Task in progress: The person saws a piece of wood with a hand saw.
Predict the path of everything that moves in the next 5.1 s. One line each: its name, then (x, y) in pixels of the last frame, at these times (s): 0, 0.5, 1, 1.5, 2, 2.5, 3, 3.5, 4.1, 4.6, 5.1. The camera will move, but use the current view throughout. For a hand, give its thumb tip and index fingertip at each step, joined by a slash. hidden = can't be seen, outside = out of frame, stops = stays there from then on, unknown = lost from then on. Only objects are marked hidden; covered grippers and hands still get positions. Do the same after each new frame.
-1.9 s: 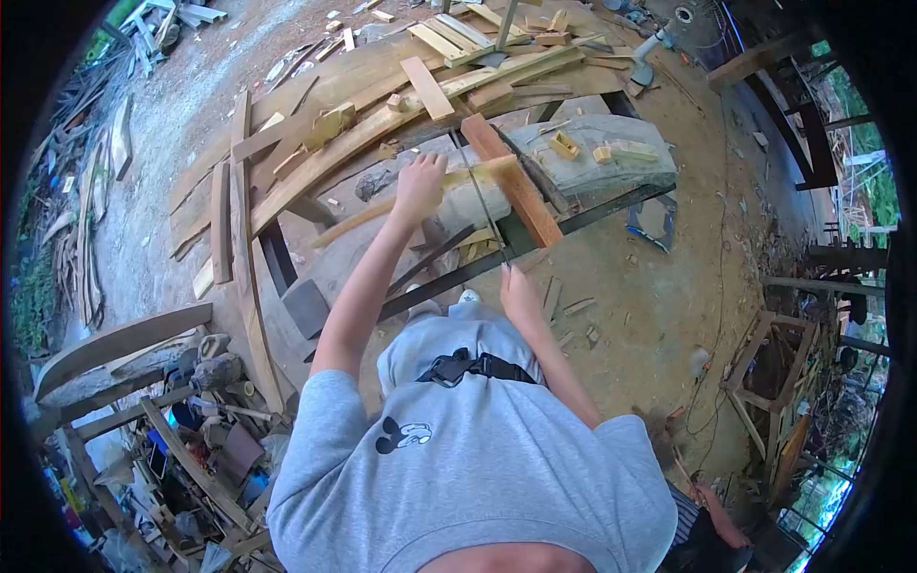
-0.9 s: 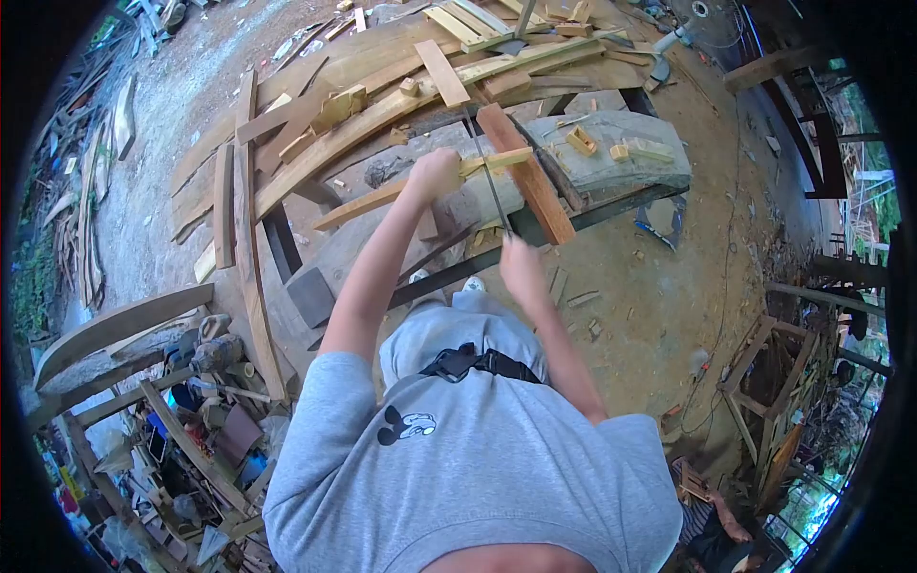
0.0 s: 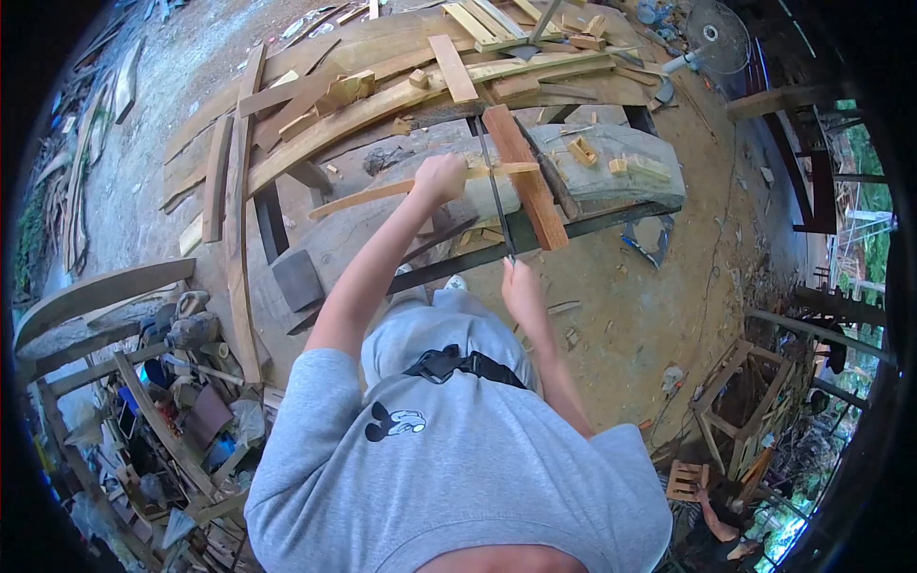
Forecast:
hand saw with thin metal frame: (496, 193) (497, 196) (496, 198) (491, 174) (486, 151) (492, 179) (494, 199) (490, 181) (487, 173) (482, 153) (484, 162)
flat yellowish wooden plank: (423, 183) (424, 181) (423, 183) (482, 173) (427, 186) stops
left hand: (454, 182)/(453, 180) (461, 180)/(456, 177) (456, 188)/(461, 178) (458, 189)/(459, 182) (462, 185)/(455, 178) (459, 184)/(454, 178) (465, 189)/(455, 178) (465, 194)/(454, 187) (466, 197)/(463, 162) (464, 193)/(462, 164) (436, 250)/(445, 169)
right hand: (507, 252)/(507, 262) (506, 268)/(505, 279) (499, 243)/(507, 252) (499, 239)/(496, 243) (495, 215)/(496, 229) (497, 243)/(497, 254) (500, 264)/(501, 277) (496, 244)/(497, 256) (497, 228)/(499, 243) (492, 210)/(495, 223) (496, 221)/(497, 235)

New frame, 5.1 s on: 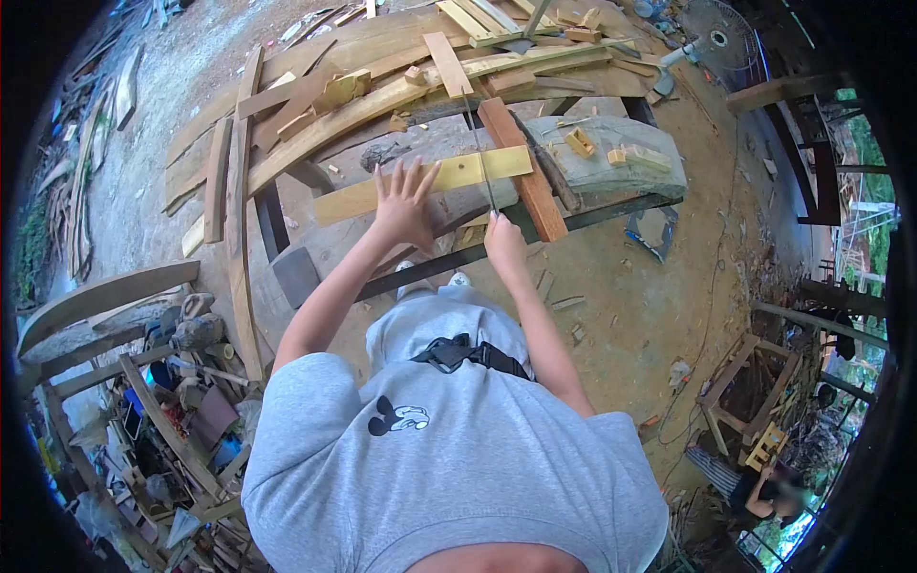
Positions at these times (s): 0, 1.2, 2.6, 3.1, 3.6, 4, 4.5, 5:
hand saw with thin metal frame: (480, 155) (476, 136) (482, 146) (486, 140) (487, 154) (491, 145) (487, 163) (485, 158)
left hand: (433, 244)/(439, 162) (461, 182)/(459, 156) (459, 179)/(463, 155) (464, 180)/(467, 159) (464, 181)/(465, 159) (470, 183)/(471, 164) (469, 185)/(469, 161) (464, 192)/(466, 158)
right hand: (493, 213)/(495, 228) (488, 198)/(490, 211) (487, 207)/(486, 220) (488, 194)/(489, 211) (488, 208)/(489, 226) (490, 202)/(490, 219) (488, 214)/(487, 232) (492, 215)/(493, 225)

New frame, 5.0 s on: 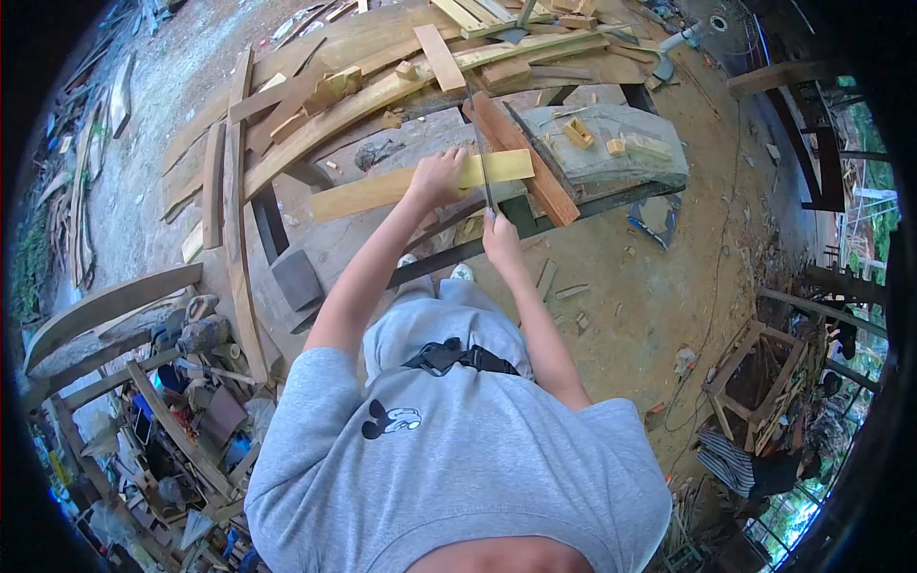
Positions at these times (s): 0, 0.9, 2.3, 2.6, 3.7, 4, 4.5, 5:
hand saw with thin metal frame: (480, 153) (476, 137) (488, 173) (483, 153) (493, 192) (486, 164) (490, 179) (491, 186)
right hand: (488, 211)/(490, 221) (491, 200)/(493, 210) (498, 242)/(499, 250) (493, 216)/(494, 223) (502, 258)/(502, 259) (494, 226)/(494, 233) (498, 251)/(498, 258) (497, 254)/(495, 264)

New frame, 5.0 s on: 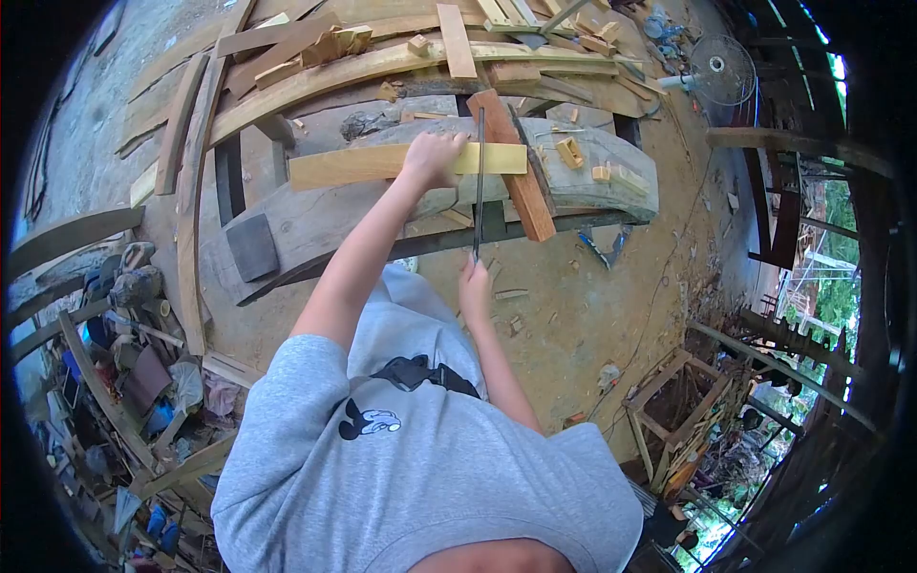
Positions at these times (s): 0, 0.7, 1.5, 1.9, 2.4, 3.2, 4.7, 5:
hand saw with thin metal frame: (480, 186) (480, 164) (482, 133) (484, 129) (612, 165) (552, 164) (486, 211) (470, 187)
flat yellowish wooden plank: (408, 162) (411, 161) (411, 161) (413, 162) (421, 164) (424, 175) (425, 163) (435, 158)
left hand: (455, 174)/(457, 145) (449, 172)/(457, 144) (451, 176)/(454, 147) (455, 175)/(458, 147) (457, 173)/(464, 144) (465, 181)/(447, 175) (457, 176)/(461, 146) (465, 176)/(463, 146)
right hand: (471, 256)/(466, 265) (469, 231)/(466, 237) (472, 206)/(468, 215) (472, 194)/(469, 203) (551, 231)/(538, 234) (522, 244)/(508, 248) (483, 273)/(480, 285) (476, 221)/(472, 226)

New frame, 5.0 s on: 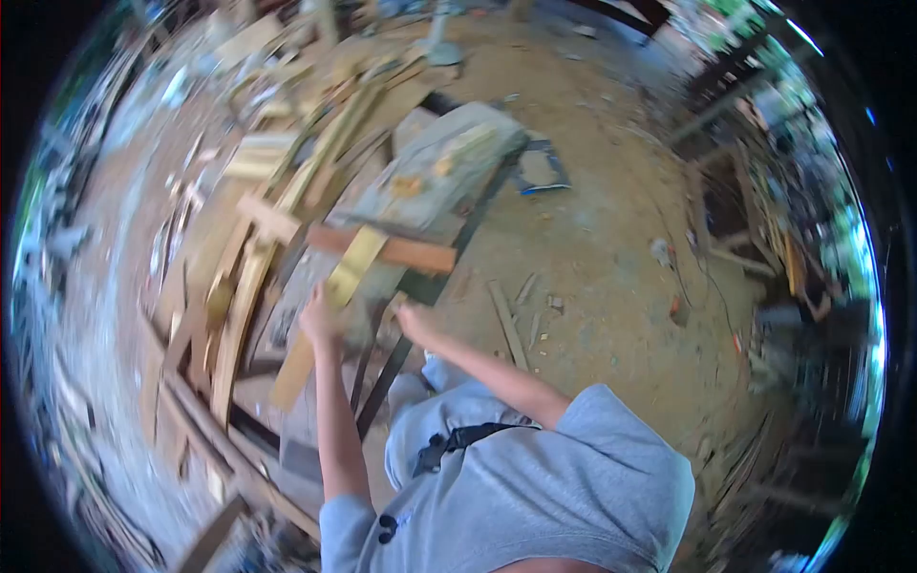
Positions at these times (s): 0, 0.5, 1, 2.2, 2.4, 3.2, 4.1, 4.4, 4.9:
hand saw with thin metal frame: (370, 295) (356, 286) (349, 277) (343, 279) (361, 288) (332, 269) (362, 290) (343, 274) (340, 275)
flat yellowish wooden plank: (324, 312) (321, 319) (321, 321) (323, 332) (328, 330) (327, 330) (321, 328) (318, 325) (314, 322)
right hand: (396, 310)/(401, 313) (388, 302)/(393, 307) (387, 297)/(402, 303) (388, 298)/(400, 299) (405, 311)/(417, 311) (375, 294)/(385, 298) (410, 320)/(419, 322) (395, 306)/(402, 309) (393, 298)/(403, 301)

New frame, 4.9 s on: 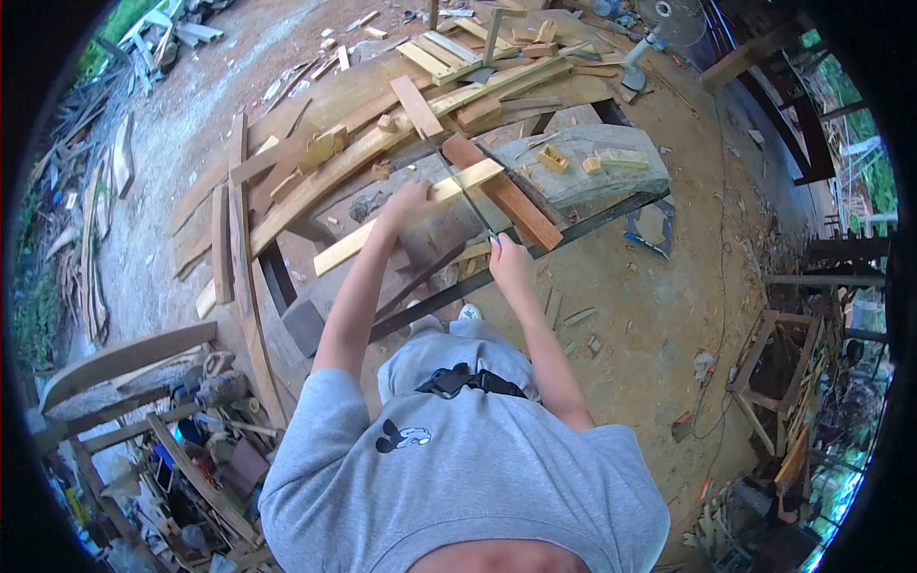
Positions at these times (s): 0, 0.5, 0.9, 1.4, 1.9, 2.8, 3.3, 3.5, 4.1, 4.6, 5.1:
hand saw with thin metal frame: (461, 191) (461, 188) (459, 185) (459, 186) (473, 203) (501, 238) (502, 241) (493, 239) (488, 233) (477, 233) (477, 224)
flat yellowish wooden plank: (408, 215) (405, 205) (403, 199) (402, 197) (418, 227) (422, 224) (423, 225) (422, 223) (421, 228) (407, 216) (408, 227)
left hand: (448, 208)/(431, 194) (443, 202)/(433, 192) (438, 202)/(434, 191) (437, 201)/(435, 190) (449, 233)/(443, 197) (452, 230)/(435, 201) (449, 228)/(435, 201) (446, 227)/(432, 200) (450, 230)/(436, 206) (438, 215)/(433, 196) (438, 218)/(432, 214)
right hand: (494, 239)/(499, 248) (484, 239)/(488, 247) (484, 237)/(490, 244) (483, 235)/(489, 243) (507, 294)/(511, 292) (508, 304)/(511, 298) (506, 305)/(508, 294) (502, 302)/(505, 291) (500, 286)/(502, 295) (497, 277)/(501, 284) (513, 286)/(516, 291)

